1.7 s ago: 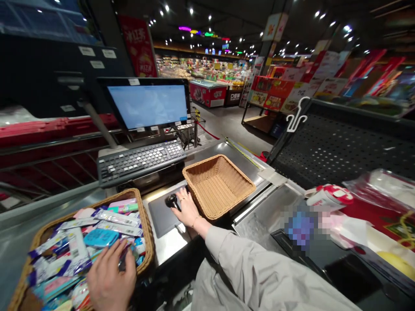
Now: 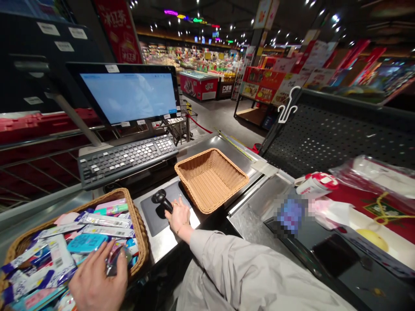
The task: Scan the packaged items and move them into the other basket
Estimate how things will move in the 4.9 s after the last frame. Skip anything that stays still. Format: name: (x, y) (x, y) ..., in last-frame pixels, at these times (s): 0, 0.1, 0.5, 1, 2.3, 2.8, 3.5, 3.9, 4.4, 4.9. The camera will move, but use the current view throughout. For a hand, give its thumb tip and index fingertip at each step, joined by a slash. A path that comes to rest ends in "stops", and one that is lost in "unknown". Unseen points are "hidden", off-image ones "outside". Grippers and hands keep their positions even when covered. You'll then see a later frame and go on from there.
black handheld barcode scanner: (161, 200) (160, 200) (148, 216) (149, 213) (150, 211) (153, 211) (154, 206) (150, 204) stops
small blue candy tin: (86, 244) (86, 244) (86, 244) (86, 244) (86, 244) (86, 244) (79, 245) (101, 221) (118, 205) (119, 201)
left hand: (125, 254)/(113, 237) (127, 246)/(111, 228) (134, 219)/(144, 198) (134, 218)/(152, 199) (96, 246)/(101, 217) (79, 268)/(91, 239) (86, 244)/(84, 237) (99, 223)/(104, 212) (114, 211)/(117, 200) (117, 207)/(118, 197)
right hand: (166, 212)/(170, 206) (165, 215)/(168, 207) (163, 230)/(162, 213) (162, 228)/(162, 212) (159, 221)/(153, 211) (160, 221)/(154, 212) (162, 217)/(158, 206) (159, 215)/(153, 203) (160, 218)/(152, 207) (159, 217)/(154, 208)

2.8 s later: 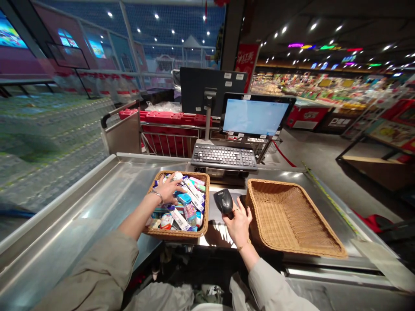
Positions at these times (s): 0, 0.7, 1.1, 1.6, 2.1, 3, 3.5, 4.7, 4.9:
black handheld barcode scanner: (224, 202) (227, 200) (229, 196) (228, 199) (228, 198) (227, 198) (227, 198) (277, 208) (285, 210)
small blue candy tin: (184, 198) (184, 192) (200, 186) (213, 183) (215, 181) (215, 179) (216, 179) (252, 188) (260, 192)
left hand: (175, 204)/(185, 192) (183, 194)/(183, 189) (195, 186)/(200, 182) (205, 185)/(209, 179) (208, 183)/(211, 177) (208, 183)/(211, 177) (209, 183)/(213, 176) (245, 190)/(249, 184) (253, 193)/(256, 188)
right hand: (226, 214)/(225, 204) (229, 212)/(229, 201) (231, 209)/(231, 197) (232, 212)/(229, 199) (231, 211)/(230, 201) (230, 211)/(228, 203) (231, 211)/(229, 202) (275, 216)/(278, 210) (284, 220)/(286, 214)

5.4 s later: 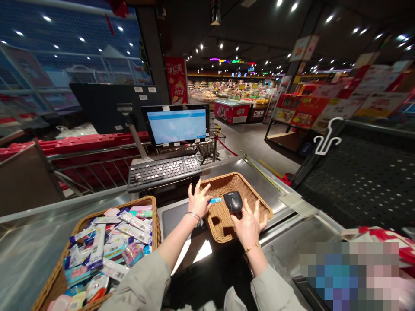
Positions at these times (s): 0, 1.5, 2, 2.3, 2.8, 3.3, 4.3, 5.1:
black handheld barcode scanner: (233, 203) (209, 205) (186, 212) (176, 215) (173, 213) (171, 212) (166, 213) (167, 217)
small blue candy tin: (215, 200) hidden (214, 211) stops
white and purple candy stick pack: (136, 222) (136, 222) (136, 222) (136, 222) (136, 222) (136, 222) (125, 216) (143, 208)
left hand: (213, 203)/(213, 199) (189, 209)/(183, 195) (163, 220)/(156, 206) (144, 226)/(138, 213) (134, 229)/(137, 216) (136, 228)/(140, 218) (124, 220)/(122, 216) (143, 211)/(144, 207)
right hand: (235, 212)/(237, 209) (209, 214)/(212, 209) (187, 221)/(189, 216) (180, 224)/(179, 218) (175, 222)/(176, 218) (173, 220)/(174, 216) (171, 222)/(170, 215) (172, 227)/(171, 222)

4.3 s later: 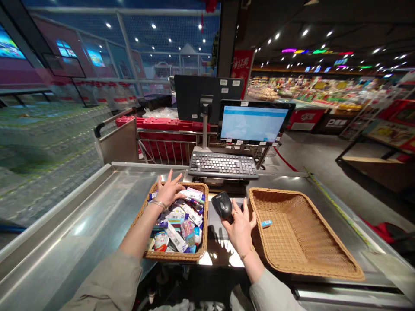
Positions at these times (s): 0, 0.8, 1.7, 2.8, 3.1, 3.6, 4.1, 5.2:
black handheld barcode scanner: (222, 206) (225, 211) (225, 212) (246, 216) (256, 219) (271, 218) (287, 221) (289, 220)
white and purple candy stick pack: (192, 194) (210, 194) (211, 193) (232, 192) (241, 194) (257, 197) (265, 208) (262, 220)
left hand: (186, 196)/(184, 192) (204, 196)/(204, 192) (205, 194)/(206, 190) (225, 195)/(224, 189) (234, 195)/(232, 190) (251, 195)/(249, 192) (262, 200)/(262, 200) (265, 206)/(270, 201)
right hand: (226, 217)/(225, 209) (229, 224)/(227, 217) (229, 226)/(227, 218) (250, 230)/(250, 218) (260, 232)/(260, 222) (273, 230)/(275, 221) (286, 231)/(288, 225) (289, 231)/(290, 224)

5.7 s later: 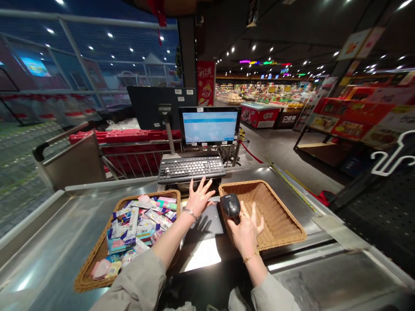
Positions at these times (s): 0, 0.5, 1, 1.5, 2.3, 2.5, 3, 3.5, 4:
black handheld barcode scanner: (231, 206) (214, 209) (201, 211) (196, 210) (196, 209) (196, 209) (195, 211) stops
white and purple candy stick pack: (160, 219) (160, 219) (160, 219) (160, 219) (160, 219) (155, 224) (151, 213) (164, 205) hidden
left hand: (214, 202)/(216, 192) (195, 208)/(195, 197) (166, 213)/(168, 204) (155, 224)/(160, 215) (154, 227)/(157, 219) (156, 226)/(155, 220) (150, 211)/(150, 208) (163, 204)/(162, 201) unknown
right hand: (231, 215)/(234, 210) (216, 218)/(216, 212) (204, 220)/(203, 214) (199, 220)/(199, 215) (199, 219)/(198, 214) (199, 219)/(198, 214) (197, 221)/(197, 215) (198, 223)/(197, 215) (199, 224)/(198, 217)

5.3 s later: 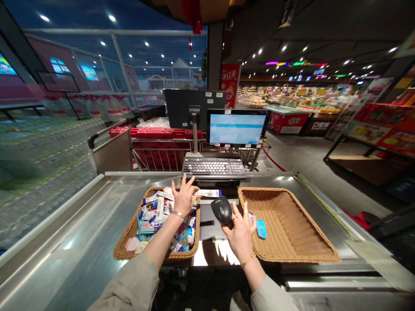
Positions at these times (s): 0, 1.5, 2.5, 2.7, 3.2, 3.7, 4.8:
black handheld barcode scanner: (222, 211) (263, 214) (285, 221) (286, 222) (275, 217) (251, 212) (230, 204)
white and purple candy stick pack: (208, 193) (246, 197) (260, 221) (258, 219) (254, 214) hidden hidden
left hand: (199, 194)/(198, 191) (237, 194)/(236, 191) (255, 210)/(257, 211) (255, 210)/(263, 210) (245, 209)/(250, 203) (219, 207)/(222, 200) (186, 197)/(186, 192)
right hand: (227, 222)/(225, 213) (263, 223)/(266, 216) (286, 231)/(287, 225) (288, 233)/(290, 226) (276, 227)/(277, 222) (253, 221)/(254, 215) (232, 213)/(231, 208)

